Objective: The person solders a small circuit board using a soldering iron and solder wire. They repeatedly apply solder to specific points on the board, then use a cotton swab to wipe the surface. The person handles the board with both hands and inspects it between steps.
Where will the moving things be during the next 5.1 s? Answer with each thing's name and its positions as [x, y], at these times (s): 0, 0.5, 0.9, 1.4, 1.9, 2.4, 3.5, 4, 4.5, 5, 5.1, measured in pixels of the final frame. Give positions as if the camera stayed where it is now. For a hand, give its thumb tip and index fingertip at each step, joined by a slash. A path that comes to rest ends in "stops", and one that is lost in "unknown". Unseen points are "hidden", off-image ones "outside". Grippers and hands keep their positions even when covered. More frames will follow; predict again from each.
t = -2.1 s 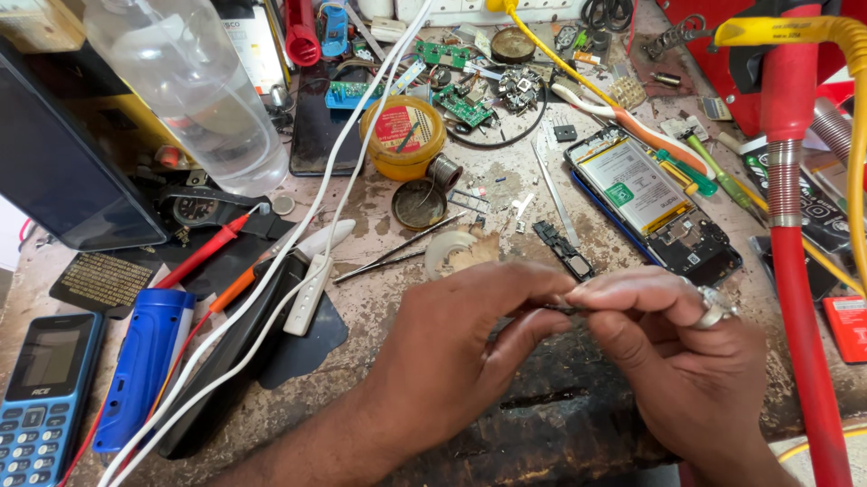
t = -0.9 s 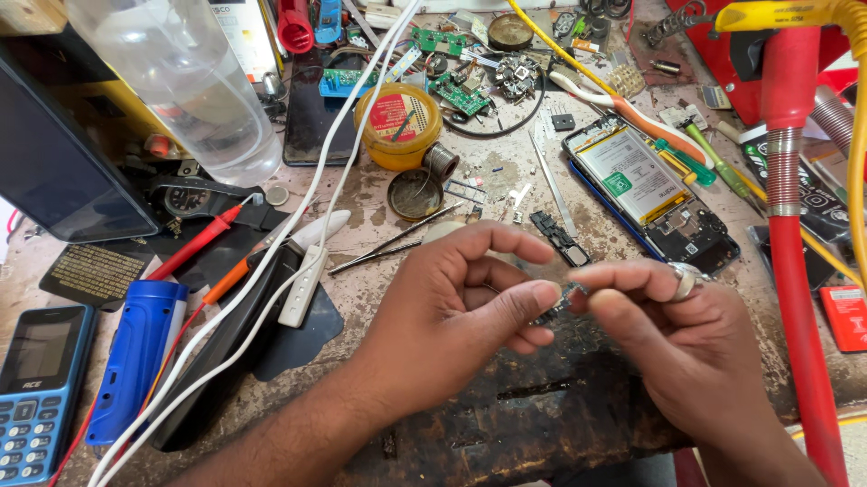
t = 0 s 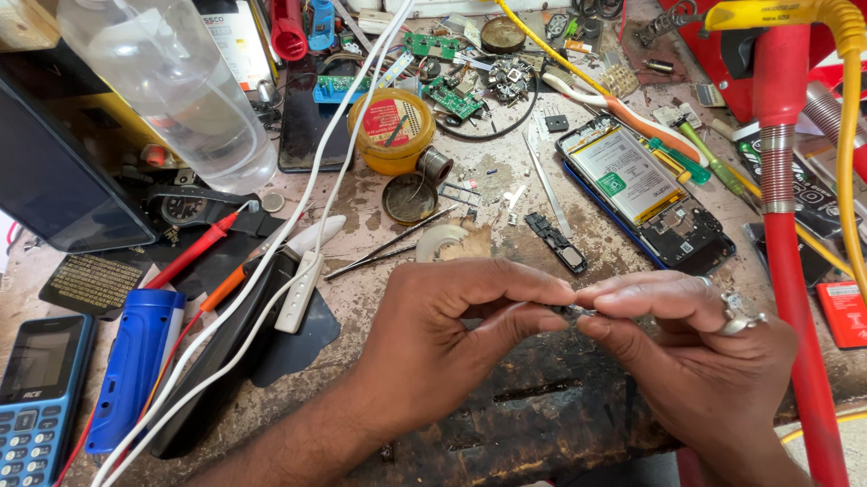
small dark circuit board: [572, 311] [566, 298] [568, 300] [569, 311] [565, 297] [576, 311] [505, 256] [484, 237] [460, 231] [459, 219] [458, 222]
orange and white toothbrush: [625, 115] [625, 115] [625, 115] [625, 115] [625, 115] [625, 115] [618, 108] [617, 76] [542, 244] [536, 252] [565, 212]
left hand: [551, 322]/[562, 294] [548, 317]/[553, 297] [553, 319]/[562, 294] [547, 321]/[565, 304] [549, 314]/[558, 291] [545, 314]/[564, 291] [505, 280]/[516, 237] [483, 253]/[480, 226] [469, 239]/[482, 207] stops
right hand: [595, 326]/[610, 306] [592, 327]/[601, 295] [607, 324]/[613, 302] [602, 331]/[601, 307] [597, 316]/[592, 292] [602, 329]/[616, 302] [645, 141]/[647, 120] [617, 80]/[624, 69] [584, 271]/[558, 233] [574, 273]/[550, 236] [591, 239]/[578, 202]

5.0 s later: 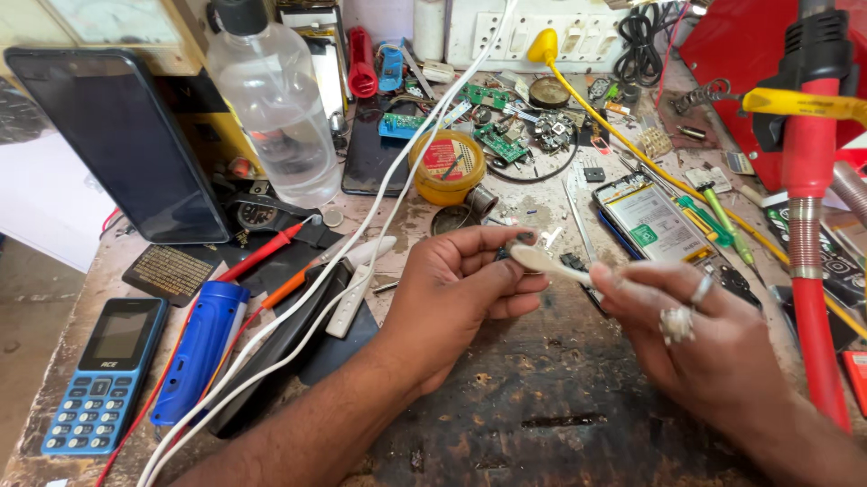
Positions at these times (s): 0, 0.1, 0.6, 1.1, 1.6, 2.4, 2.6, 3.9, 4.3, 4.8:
small dark circuit board: [512, 249] [512, 251] [514, 254] [517, 254] [530, 251] [593, 316] [597, 319] [594, 324] [586, 321] [585, 325]
orange and white toothbrush: [593, 280] [620, 249] [636, 243] [607, 278] [665, 229] [715, 228] stops
left hand: [515, 261]/[525, 238] [519, 262]/[530, 241] [523, 265]/[532, 237] [522, 268]/[538, 236] [528, 270]/[528, 236] [564, 324]/[576, 317] [569, 327]/[582, 322] [578, 335]/[602, 266] [572, 333]/[581, 295] [570, 333]/[585, 298]
right hand: [613, 308]/[596, 272] [631, 279]/[623, 245] [644, 258]/[642, 226] [628, 304]/[611, 271] [680, 248]/[679, 220] [645, 345]/[616, 329] [642, 341]/[609, 337] [622, 336]/[596, 336] [629, 341]/[597, 345] [616, 353]/[595, 349]

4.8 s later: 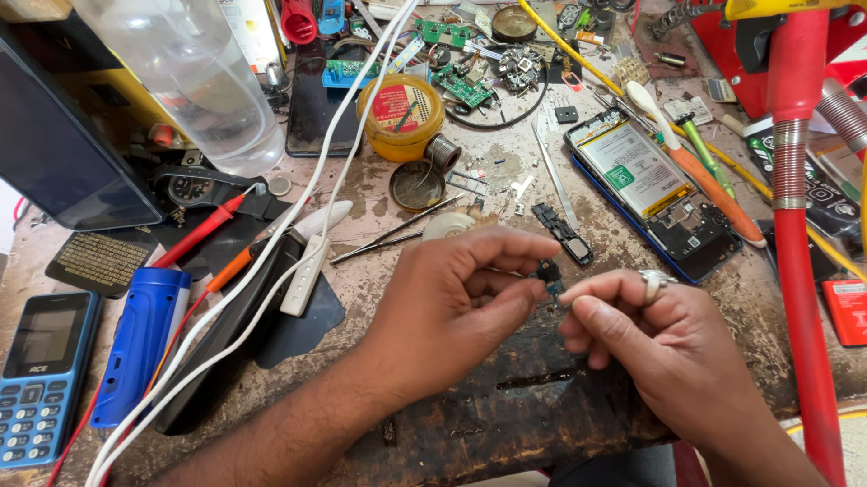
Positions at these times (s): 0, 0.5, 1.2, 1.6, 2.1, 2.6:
small dark circuit board: [553, 281] [546, 298] [530, 291] stops
left hand: [536, 293]/[552, 252] [488, 242]/[491, 210] [484, 264]/[460, 209] [481, 270]/[468, 213] [510, 254]/[487, 197] [502, 255]/[492, 247]
right hand: [589, 307]/[568, 305] [562, 305]/[557, 280] [538, 285]/[547, 263] [505, 259]/[508, 239] [515, 250]/[516, 245] [531, 274]/[524, 264]

